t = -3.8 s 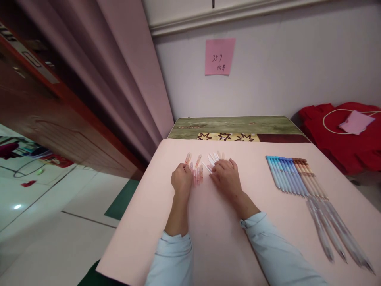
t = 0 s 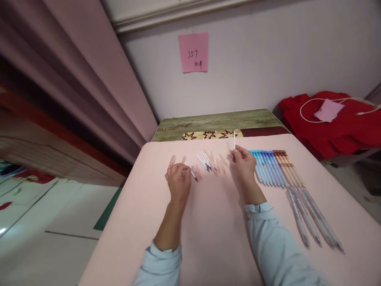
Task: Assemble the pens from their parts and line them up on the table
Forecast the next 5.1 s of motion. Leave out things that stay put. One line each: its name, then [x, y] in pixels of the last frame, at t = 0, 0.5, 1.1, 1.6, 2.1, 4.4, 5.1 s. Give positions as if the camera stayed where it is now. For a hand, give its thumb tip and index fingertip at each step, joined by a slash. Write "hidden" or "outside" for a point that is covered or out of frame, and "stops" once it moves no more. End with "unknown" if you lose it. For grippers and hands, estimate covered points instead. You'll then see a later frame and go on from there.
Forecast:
white pen refill: [235, 142] [209, 157] [175, 162] [178, 161] [179, 161] [221, 149] [218, 148]
translucent peach pen grip section: hidden hidden [222, 162] [207, 159] [201, 165] [216, 160] [214, 161]
left hand: [188, 170]/[190, 172] [208, 160]/[207, 157] [171, 159]/[174, 161] [176, 158]/[179, 158] [175, 158]/[179, 158] unknown
right hand: [234, 150]/[234, 147] [216, 160]/[215, 160] [225, 161]/[226, 163] [209, 162]/[209, 159] [204, 168]/[202, 165] [217, 154]/[221, 154] [214, 157]/[216, 155]

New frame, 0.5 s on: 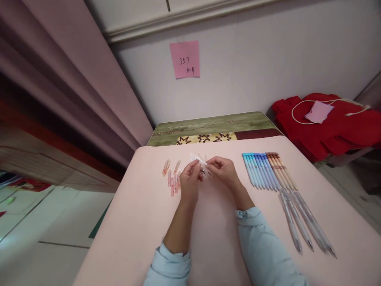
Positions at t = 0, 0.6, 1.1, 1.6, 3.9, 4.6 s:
white pen refill: [201, 161] [167, 168] [171, 166] [171, 166] [213, 153] [210, 152]
translucent peach pen grip section: hidden [216, 166] [199, 164] [193, 170] [209, 165] [207, 165]
left hand: [200, 165]/[200, 162] [163, 165]/[167, 166] [168, 164]/[171, 164] [167, 164]/[171, 163] unknown
right hand: [208, 165]/[207, 164] [218, 164]/[220, 167] [201, 167]/[202, 163] [196, 173]/[195, 170] [209, 159]/[213, 158] [206, 161]/[209, 159]

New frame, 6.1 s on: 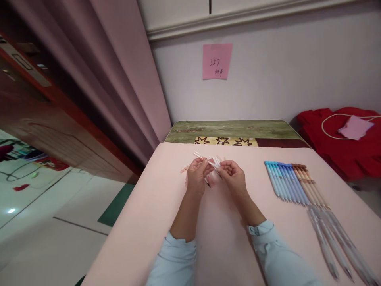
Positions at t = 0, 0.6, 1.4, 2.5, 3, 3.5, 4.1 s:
translucent peach pen grip section: [219, 168] [219, 169] [217, 169] [220, 160] [329, 258] hidden hidden
peach pen barrel: [199, 156] [201, 157] [201, 157] [202, 146] [325, 217] [317, 214] hidden
left hand: [208, 160]/[205, 161] [207, 159]/[204, 160] [208, 159]/[205, 160] [210, 151]/[205, 151] [326, 231]/[322, 221] [324, 233]/[309, 222] [330, 243]/[323, 230]
right hand: [218, 169]/[220, 166] [219, 166]/[217, 173] [215, 169]/[217, 171] [223, 161]/[222, 160] [226, 160]/[222, 160] [226, 161]/[221, 162] [224, 164]/[219, 165]

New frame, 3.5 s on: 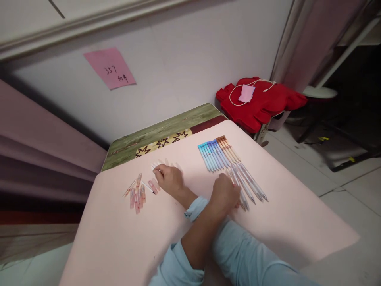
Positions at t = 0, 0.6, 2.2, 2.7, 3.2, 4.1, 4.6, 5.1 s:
peach pen barrel: [230, 177] hidden [230, 188] [230, 188] [230, 188] [230, 188] [230, 188] hidden
white pen refill: [148, 188] [148, 188] [148, 188] [148, 188] [148, 188] [148, 188] [140, 182] [121, 189]
translucent pink pen grip section: hidden hidden hidden hidden hidden hidden [159, 171] [143, 196]
left hand: [238, 188]/[232, 184] [241, 193]/[238, 186] [116, 201]/[119, 199] [117, 200]/[120, 198] [121, 200]/[123, 197] [148, 188]/[146, 191] [140, 188]/[142, 188] [118, 187]/[124, 184]

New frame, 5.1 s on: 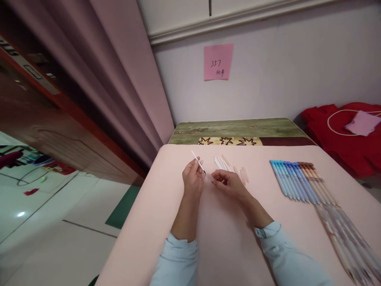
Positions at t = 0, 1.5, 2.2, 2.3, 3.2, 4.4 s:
white pen refill: [198, 162] [202, 162] [201, 162] [202, 161] [222, 158] [207, 169]
translucent pink pen grip section: [212, 178] [213, 177] [213, 177] [213, 177] [227, 170] [217, 176]
left hand: [199, 160]/[200, 159] [202, 160]/[202, 159] [200, 160]/[202, 159] [202, 161]/[203, 159] [188, 173]/[190, 173] [201, 161]/[197, 164]
right hand: [212, 182]/[211, 181] [213, 180]/[211, 177] [212, 180]/[211, 177] [213, 180]/[211, 177] [225, 168]/[225, 164] [217, 177]/[214, 174]

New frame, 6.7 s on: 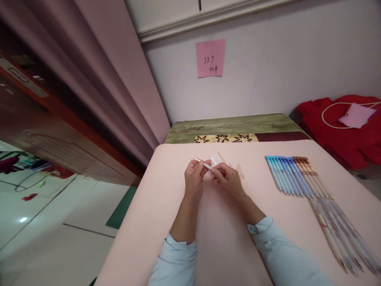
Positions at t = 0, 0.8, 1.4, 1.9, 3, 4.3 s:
translucent pink pen grip section: [213, 169] [208, 168] [328, 238] [349, 260] [325, 247] [325, 247]
pink pen barrel: [196, 159] [194, 159] [306, 200] [324, 214] [311, 214] [311, 214]
left hand: [204, 161]/[201, 163] [197, 159]/[195, 161] [333, 218]/[321, 215] [338, 228]/[333, 239] [193, 163]/[192, 165] [190, 166]/[191, 163]
right hand: [212, 169]/[214, 174] [218, 165]/[213, 170] [214, 164]/[215, 170] [219, 163]/[217, 170] [247, 154]/[243, 157] [228, 156]/[229, 158]

